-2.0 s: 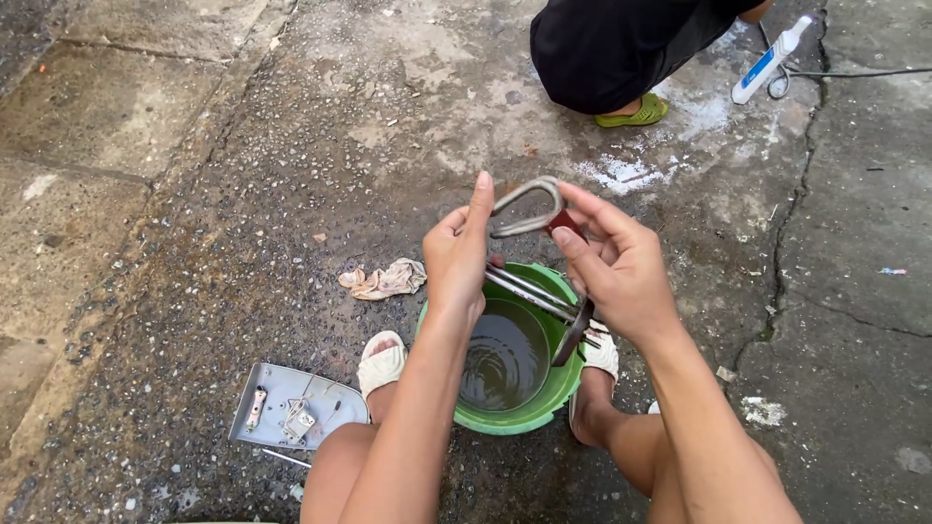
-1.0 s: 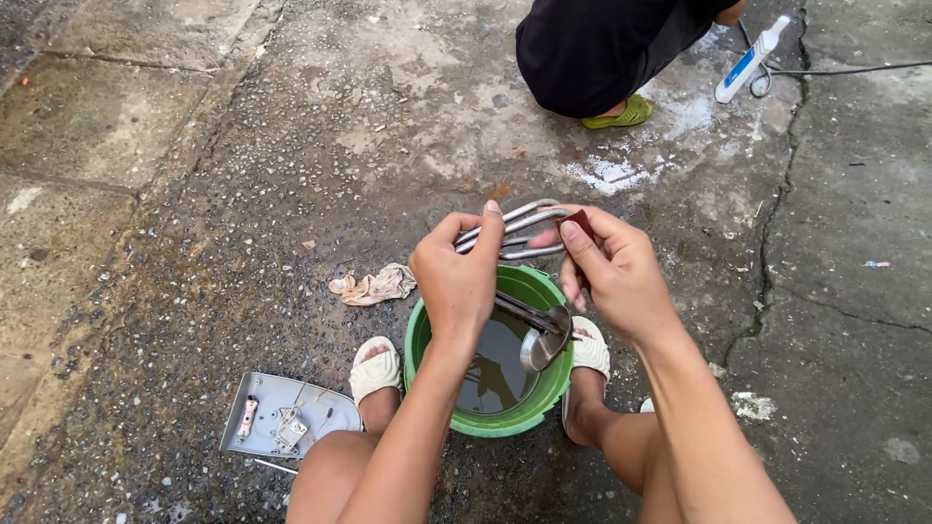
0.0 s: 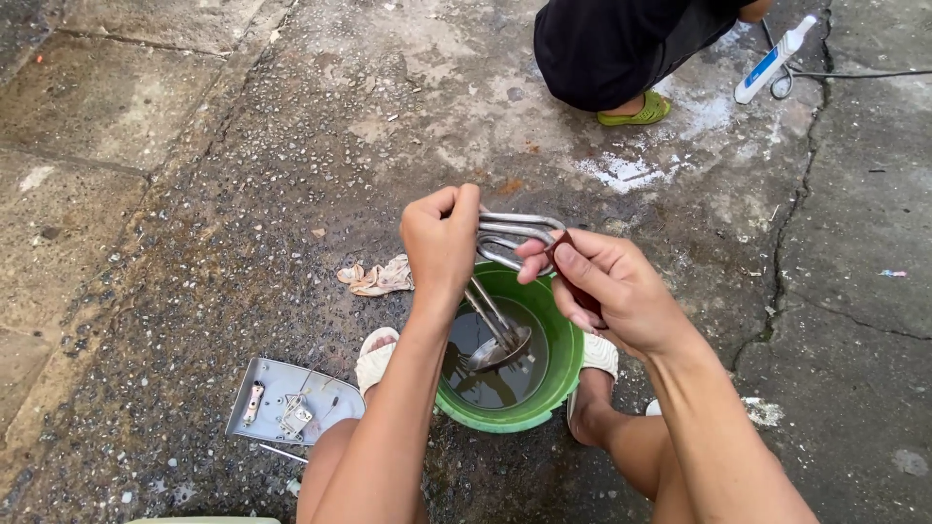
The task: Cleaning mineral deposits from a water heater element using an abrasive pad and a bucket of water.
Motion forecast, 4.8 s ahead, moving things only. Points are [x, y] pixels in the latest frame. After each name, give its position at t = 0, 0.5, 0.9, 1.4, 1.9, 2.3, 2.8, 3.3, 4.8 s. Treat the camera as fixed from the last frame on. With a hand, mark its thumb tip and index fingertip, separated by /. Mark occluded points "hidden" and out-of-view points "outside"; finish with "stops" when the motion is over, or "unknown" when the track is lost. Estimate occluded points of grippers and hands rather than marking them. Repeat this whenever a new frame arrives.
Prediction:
metal water heater element: [495, 256] [499, 252] [513, 237] [497, 256] [486, 243] [490, 225] [479, 212] [472, 210] [480, 242]
dark red abrasive pad: [572, 269] [576, 279] [564, 234] [572, 245] [555, 271] [533, 293] [517, 264] [509, 248] [572, 296]
left hand: [474, 198]/[481, 229] [470, 192]/[464, 231] [489, 193]/[486, 224] [485, 201]/[490, 228] [459, 166]/[484, 206] [464, 158]/[462, 166] [452, 160]/[453, 173] [443, 151]/[437, 173] [416, 182]/[442, 204]
right hand: [560, 242]/[530, 253] [555, 247]/[530, 253] [558, 227]/[540, 241] [559, 251]/[538, 240] [541, 275]/[517, 259] [501, 288]/[484, 259] [502, 268]/[501, 261] [504, 245]/[504, 243] [575, 268]/[551, 270]

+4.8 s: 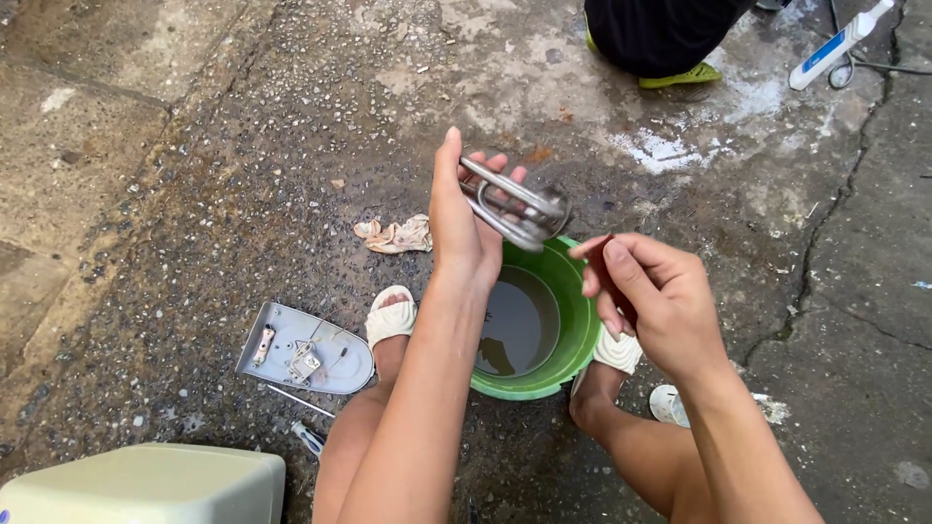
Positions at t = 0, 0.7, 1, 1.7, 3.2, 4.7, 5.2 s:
metal water heater element: [510, 204] [537, 193] [532, 191] [530, 195] [453, 180] [480, 253] [512, 315]
dark red abrasive pad: [607, 272] [569, 272] [550, 266] [555, 249] [547, 278] [546, 316] [565, 323]
left hand: [449, 131]/[472, 159] [480, 126]/[496, 116] [501, 136]/[520, 122] [485, 132]/[505, 127] [364, 128]/[392, 125] [467, 196]/[480, 196] [520, 278]/[515, 278]
right hand: [615, 242]/[588, 242] [556, 280]/[528, 247] [538, 287]/[526, 276] [543, 256]/[522, 252] [553, 275]/[530, 249] [546, 321]/[542, 321] [566, 316]/[573, 294]

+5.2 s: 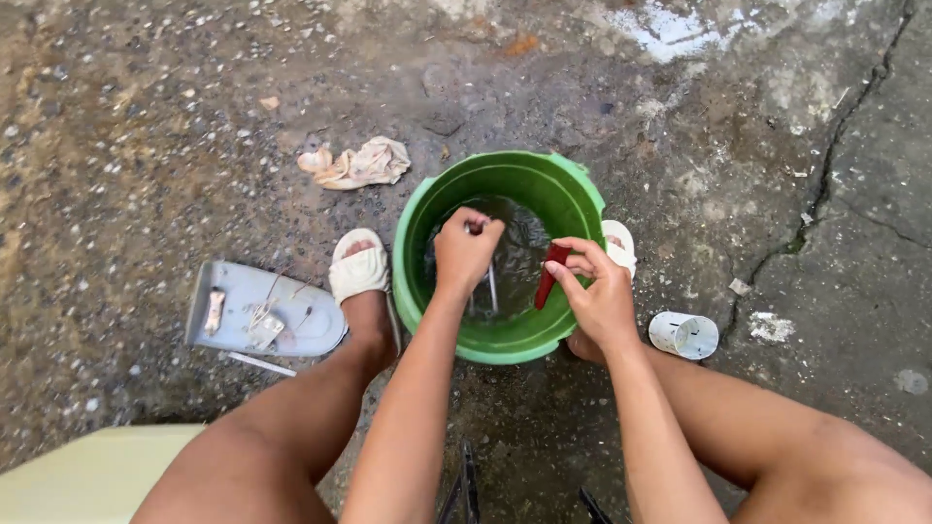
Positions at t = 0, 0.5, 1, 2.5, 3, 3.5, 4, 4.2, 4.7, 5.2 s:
metal water heater element: [488, 269] [468, 230] [472, 242] [538, 291] [595, 264] [580, 298] [561, 259] [584, 273] [592, 263] [599, 280]
dark red abrasive pad: [549, 275] [577, 279] [565, 278] [663, 289] [697, 256] [691, 254] [640, 321] [634, 312] [626, 257] hidden
left hand: [494, 227]/[488, 226] [460, 226]/[452, 215] [461, 226]/[456, 223] [522, 314]/[503, 323] [540, 304]/[534, 304] [602, 241]/[623, 270] [527, 199]/[560, 226] [539, 213]/[567, 222] [569, 217]/[579, 246] [567, 246]/[593, 262]
right hand: [550, 268]/[556, 242] [613, 249]/[592, 241] [597, 248]/[581, 241] [610, 249]/[600, 238] [613, 273]/[628, 210] [622, 278]/[631, 190] [652, 264]/[616, 221] [648, 258]/[611, 219] [618, 263]/[613, 199] [618, 247]/[612, 202]

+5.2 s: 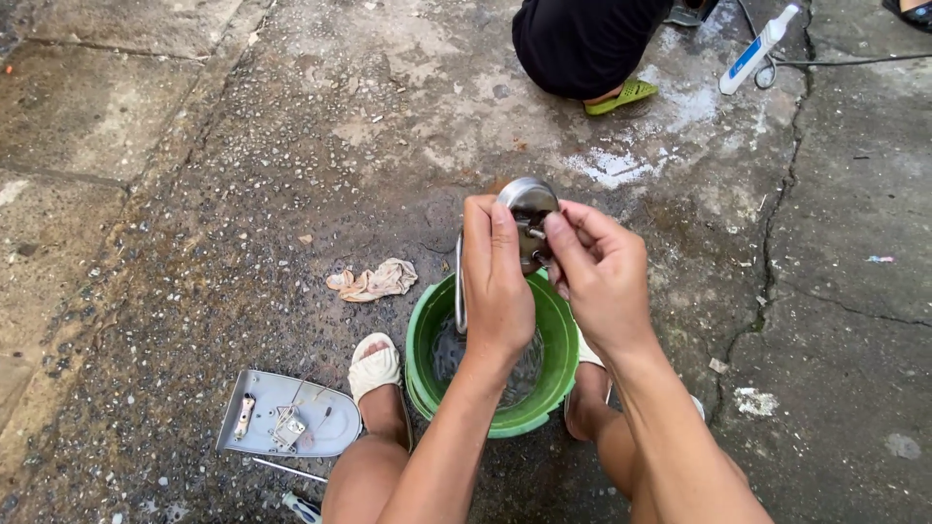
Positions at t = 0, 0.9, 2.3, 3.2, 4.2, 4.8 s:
metal water heater element: [521, 233] [520, 238] [493, 254] [481, 267] stops
dark red abrasive pad: hidden hidden [545, 236] [546, 268] [540, 256] [565, 289]
left hand: [491, 203]/[520, 225] [489, 207]/[517, 238] [454, 193]/[523, 203] [475, 206]/[533, 227] [486, 208]/[539, 233] [496, 214]/[541, 239]
right hand: [548, 228]/[541, 200] [536, 222]/[526, 218] [553, 244]/[535, 229] [528, 267]/[527, 279] [528, 242]/[529, 277] [538, 251]/[547, 294]

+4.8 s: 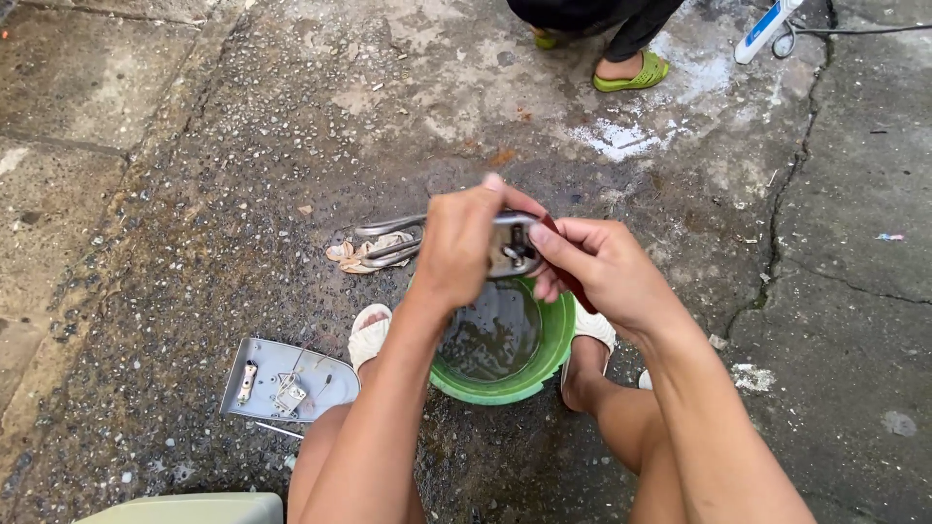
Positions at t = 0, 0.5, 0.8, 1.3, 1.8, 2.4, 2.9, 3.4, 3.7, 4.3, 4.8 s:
metal water heater element: [473, 243] [492, 237] [512, 239] [505, 224] [500, 226] [506, 230] [514, 230] [506, 234] [518, 241] [503, 236] [501, 242]
dark red abrasive pad: [566, 266] [559, 241] [555, 240] [549, 238] [543, 221] [546, 224] [550, 202] [556, 232] [557, 223] [548, 215] [545, 216]
left hand: [495, 187]/[542, 214] [464, 173]/[538, 188] [475, 181]/[539, 183] [460, 176]/[529, 181] [469, 176]/[535, 184] [485, 181]/[545, 187] [489, 184]/[538, 185] [487, 174]/[549, 195] [507, 189]/[559, 201] [478, 178]/[541, 189] [504, 185]/[549, 201]
right hand: [539, 226]/[548, 271] [538, 246]/[536, 205] [560, 212]/[548, 192] [556, 224]/[537, 184] [546, 225]/[536, 198] [556, 218]/[540, 206] [560, 205]/[537, 205] [551, 218]/[535, 229] [554, 208]/[547, 234] [548, 212]/[528, 214] [555, 206]/[535, 231]

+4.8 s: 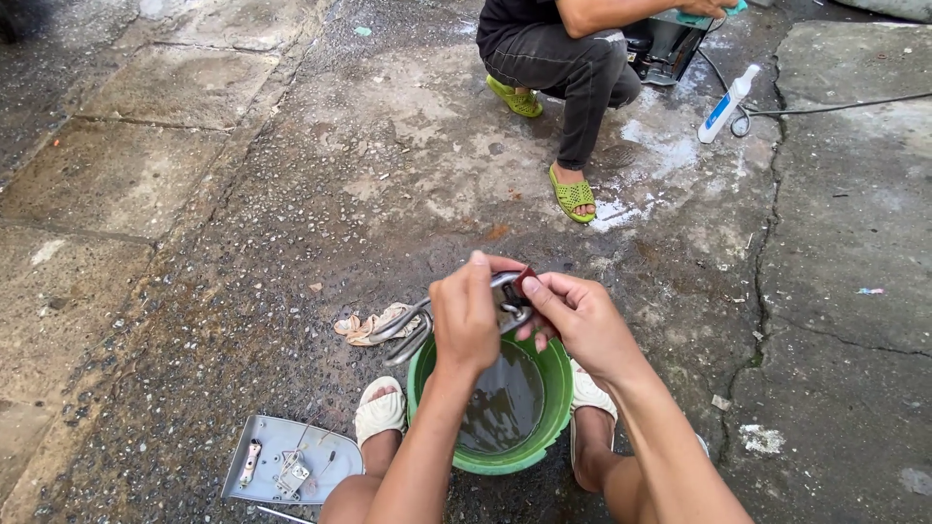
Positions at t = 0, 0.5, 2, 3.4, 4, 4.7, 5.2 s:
metal water heater element: [488, 309] [492, 309] [478, 309] [489, 307] [487, 266] [480, 262] [472, 250]
dark red abrasive pad: [526, 285] [532, 284] [526, 309] [545, 329] [510, 324] [520, 303] [517, 304]
left hand: [487, 262]/[527, 273] [490, 267]/[529, 276] [469, 259]/[523, 270] [441, 243]/[505, 263] [457, 244]/[484, 262] [467, 256]/[498, 254] [462, 256]/[495, 256]
right hand: [533, 277]/[518, 299] [542, 279]/[530, 305] [520, 300]/[511, 304] [530, 293]/[517, 303] [516, 315]/[500, 323] [525, 302]/[510, 273] [518, 310]/[508, 284]

